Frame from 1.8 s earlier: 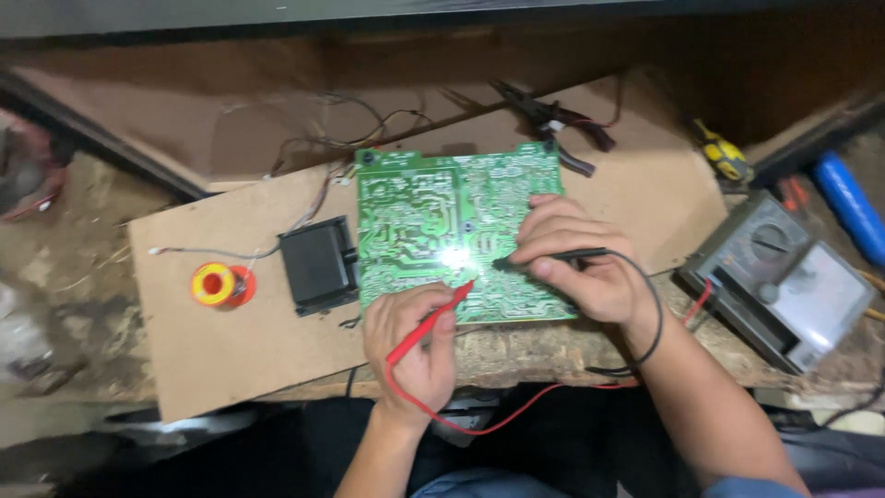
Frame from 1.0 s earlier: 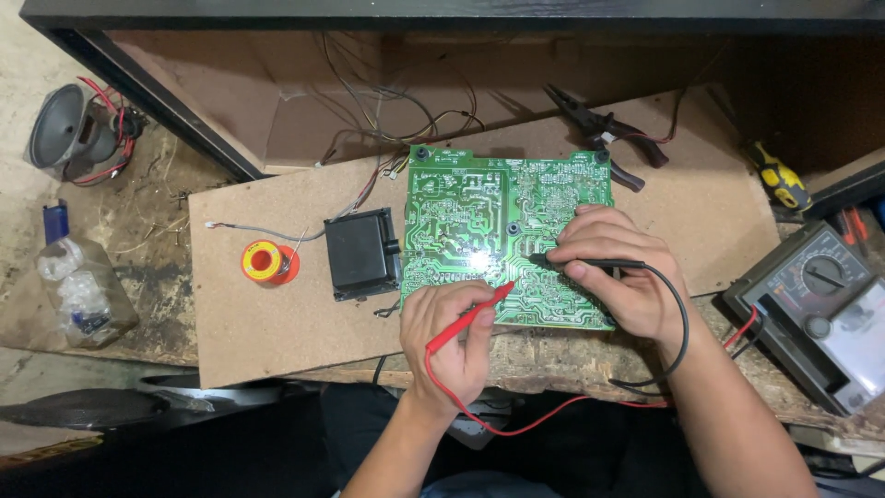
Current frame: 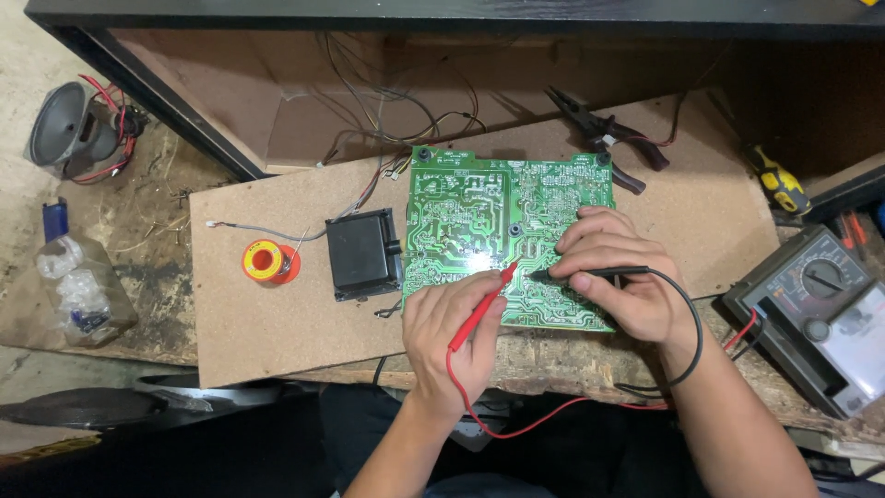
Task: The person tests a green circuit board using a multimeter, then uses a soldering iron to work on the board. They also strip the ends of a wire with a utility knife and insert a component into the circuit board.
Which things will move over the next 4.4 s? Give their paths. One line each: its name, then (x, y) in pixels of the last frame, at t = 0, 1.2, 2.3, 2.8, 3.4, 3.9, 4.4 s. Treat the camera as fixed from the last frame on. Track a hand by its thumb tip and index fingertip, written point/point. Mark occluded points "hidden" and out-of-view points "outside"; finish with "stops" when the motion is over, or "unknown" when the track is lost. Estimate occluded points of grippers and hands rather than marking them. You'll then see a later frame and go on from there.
red multimeter probe: (481, 307) (481, 307) (479, 309) (479, 307) (483, 306) (482, 309) (493, 293)

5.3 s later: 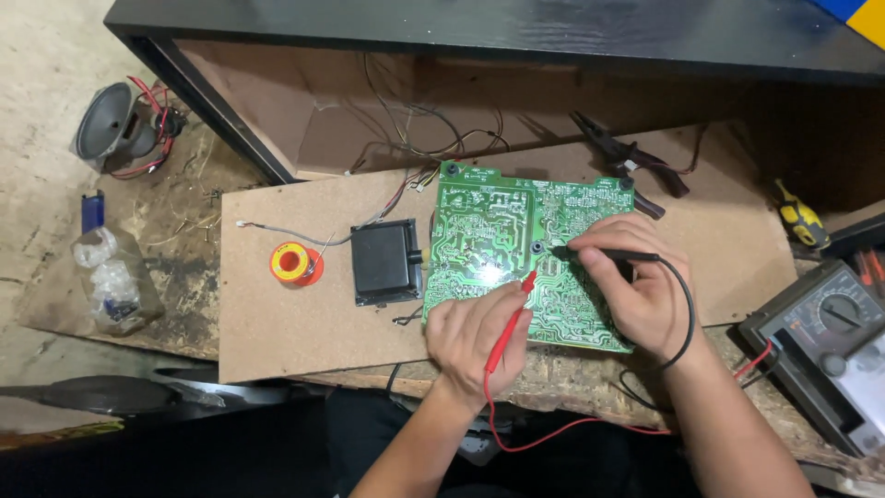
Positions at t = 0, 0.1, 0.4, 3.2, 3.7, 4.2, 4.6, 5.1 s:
red multimeter probe: (510, 322) (508, 323) (504, 324) (795, 239) stops
black multimeter probe: (608, 255) (600, 265) (607, 258) hidden (820, 262) stops
yellow and orange solder spool: (295, 263) (295, 263) (295, 263) (277, 279) (277, 281) (631, 467) (520, 367) (486, 285)
orange-handled soldering iron: hidden hidden hidden hidden hidden (715, 393) (732, 393) (679, 384)
left hand: (533, 311)/(529, 297) (534, 310)/(530, 296) (533, 311)/(528, 297) (307, 280)/(273, 270) (306, 279)/(258, 261) (641, 481)/(625, 417) (544, 368)/(513, 346) (498, 296)/(472, 271)
right hand: (580, 248)/(570, 244) (572, 259)/(561, 261) (579, 253)/(569, 253) outside unknown

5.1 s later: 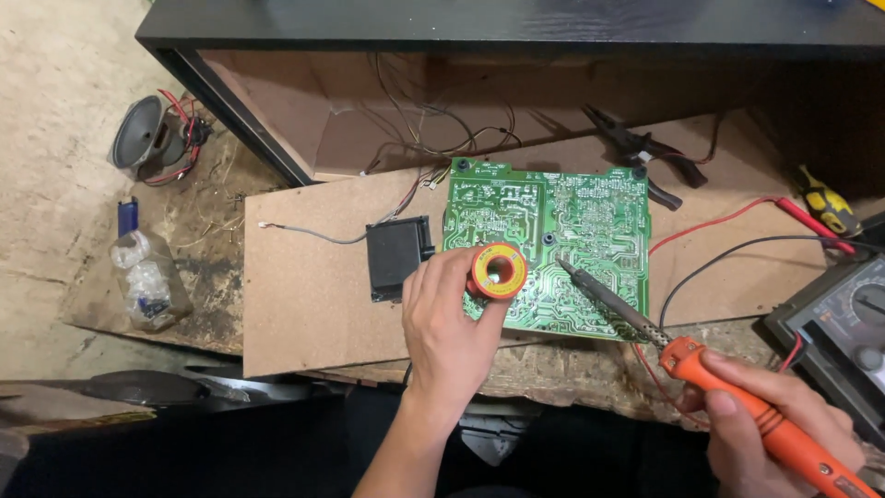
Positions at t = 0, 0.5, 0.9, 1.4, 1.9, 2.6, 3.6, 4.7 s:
yellow and orange solder spool: (498, 271) (495, 272) (499, 272) (503, 272) (510, 269) (456, 269) (327, 248) (323, 252)
orange-handled soldering iron: (691, 362) (678, 340) (672, 332) (679, 331) (693, 334) (708, 329) outside outside
left hand: (509, 281)/(483, 256) (509, 280)/(484, 256) (508, 281)/(486, 257) (513, 281)/(490, 255) (519, 276)/(498, 250) (475, 272)/(443, 253) (352, 248)/(293, 230) (534, 322)/(517, 294)
right hand: (719, 379)/(712, 353) (721, 373)/(711, 349) (724, 373)/(715, 347) (727, 365)/(714, 342) (728, 368)/(719, 341) (759, 381)/(742, 356) outside outside

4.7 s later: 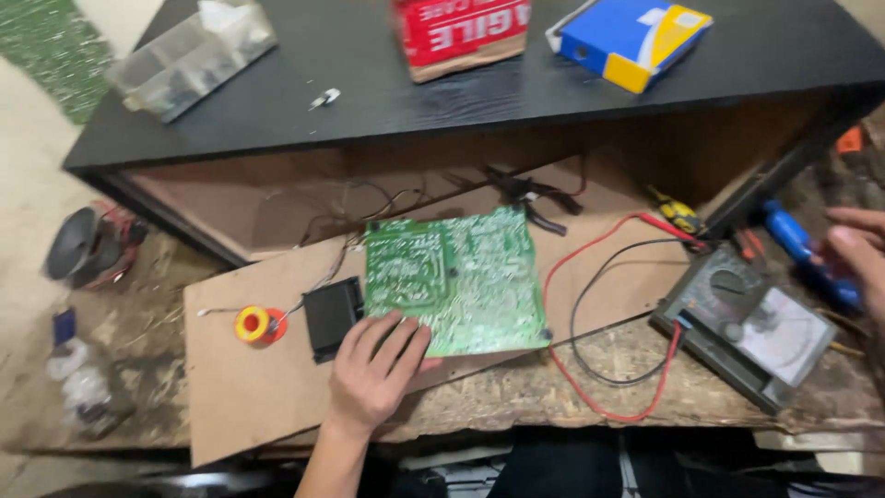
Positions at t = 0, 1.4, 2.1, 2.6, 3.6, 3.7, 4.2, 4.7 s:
green circuit board: (454, 285) (431, 167) (436, 182) (447, 189) (457, 260) (458, 262) (446, 257) (430, 239)
left hand: (443, 354)/(425, 332) (394, 157)/(379, 162) (407, 171)/(392, 181) (421, 184)/(404, 191) (425, 304)/(427, 294) (429, 314)/(428, 298) (420, 308)/(426, 299) (438, 299)/(452, 289)
right hand: (831, 231)/(831, 211) (507, 327)/(504, 312) (483, 294)/(485, 291) (458, 290)/(463, 279) (635, 364)/(636, 350) (602, 352)/(599, 338) (520, 321)/(538, 287) (530, 288)/(533, 266)

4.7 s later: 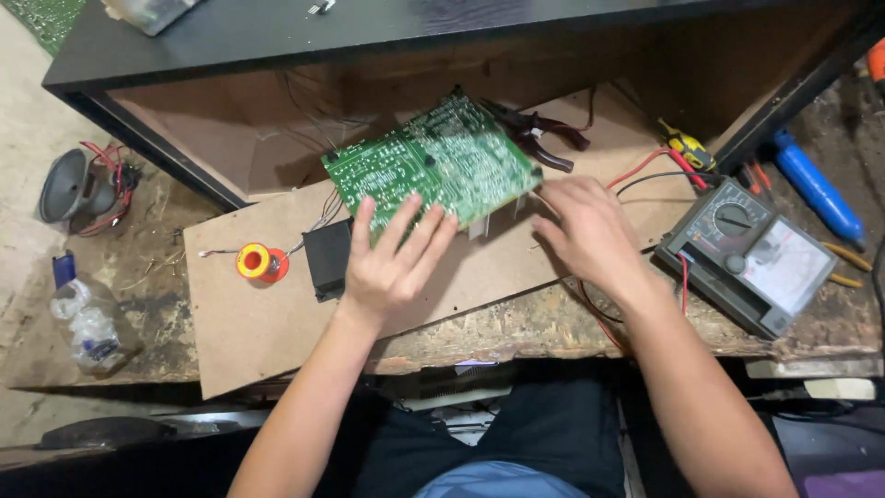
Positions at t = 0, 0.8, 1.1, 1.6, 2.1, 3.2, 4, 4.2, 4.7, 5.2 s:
green circuit board: (433, 169) (435, 187) stops
orange and black utility knife: hidden hidden hidden (868, 135) (746, 280) (588, 275) (592, 280) (586, 279) stops
small component with wire leads: hidden hidden hidden hidden (535, 242) (546, 251) stops
left hand: (442, 225)/(456, 215) (545, 257)/(539, 244) (543, 254)/(537, 253) (531, 269)/(526, 256) (537, 250)/(536, 239) (547, 257)/(546, 248) stops
right hand: (533, 223)/(536, 201) outside (807, 191)/(809, 179) (848, 169)/(876, 151) (783, 311)/(788, 268) (581, 280)/(582, 255) (582, 279)/(583, 256) (582, 281)/(582, 254) (579, 289)/(580, 259) (573, 285)/(574, 255)

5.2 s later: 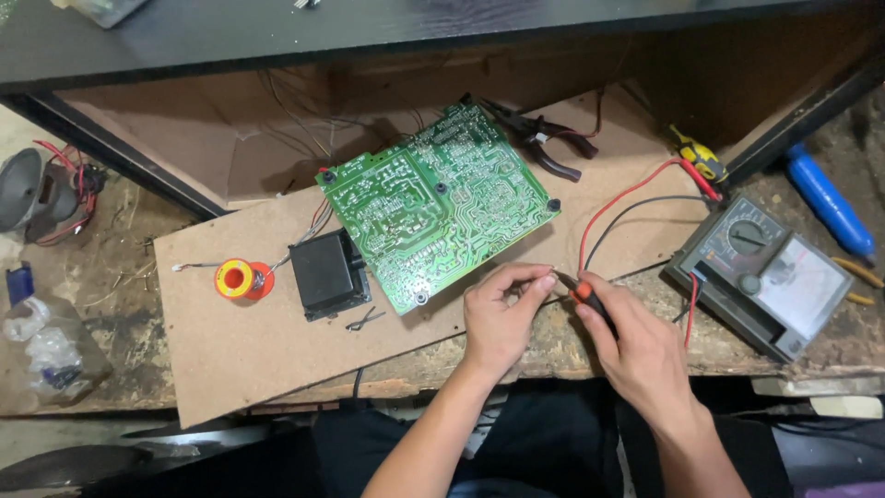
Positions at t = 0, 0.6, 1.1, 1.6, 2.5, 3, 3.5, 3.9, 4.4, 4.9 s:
orange and black utility knife: (596, 303) (593, 297) (597, 300) (597, 304) (621, 290) (621, 289) (604, 305) (602, 309) (604, 302) (607, 312)
small component with wire leads: (553, 274) (548, 268) (552, 270) (551, 275) (561, 281) (569, 290) stops
left hand: (551, 279)/(550, 269) (547, 277)/(547, 265) (546, 277)/(545, 266) (548, 278)/(548, 267) (556, 286)/(560, 284) (563, 290)/(557, 275) (560, 289)/(560, 280) (555, 290)/(555, 285) stops
right hand: (586, 308)/(587, 276) (586, 303)/(588, 270) (589, 303)/(590, 269) (587, 309)/(590, 280) (591, 294)/(615, 264) (579, 293)/(609, 257) (598, 311)/(599, 274) (598, 317)/(596, 279) (605, 316)/(599, 273) (605, 315)/(600, 277)

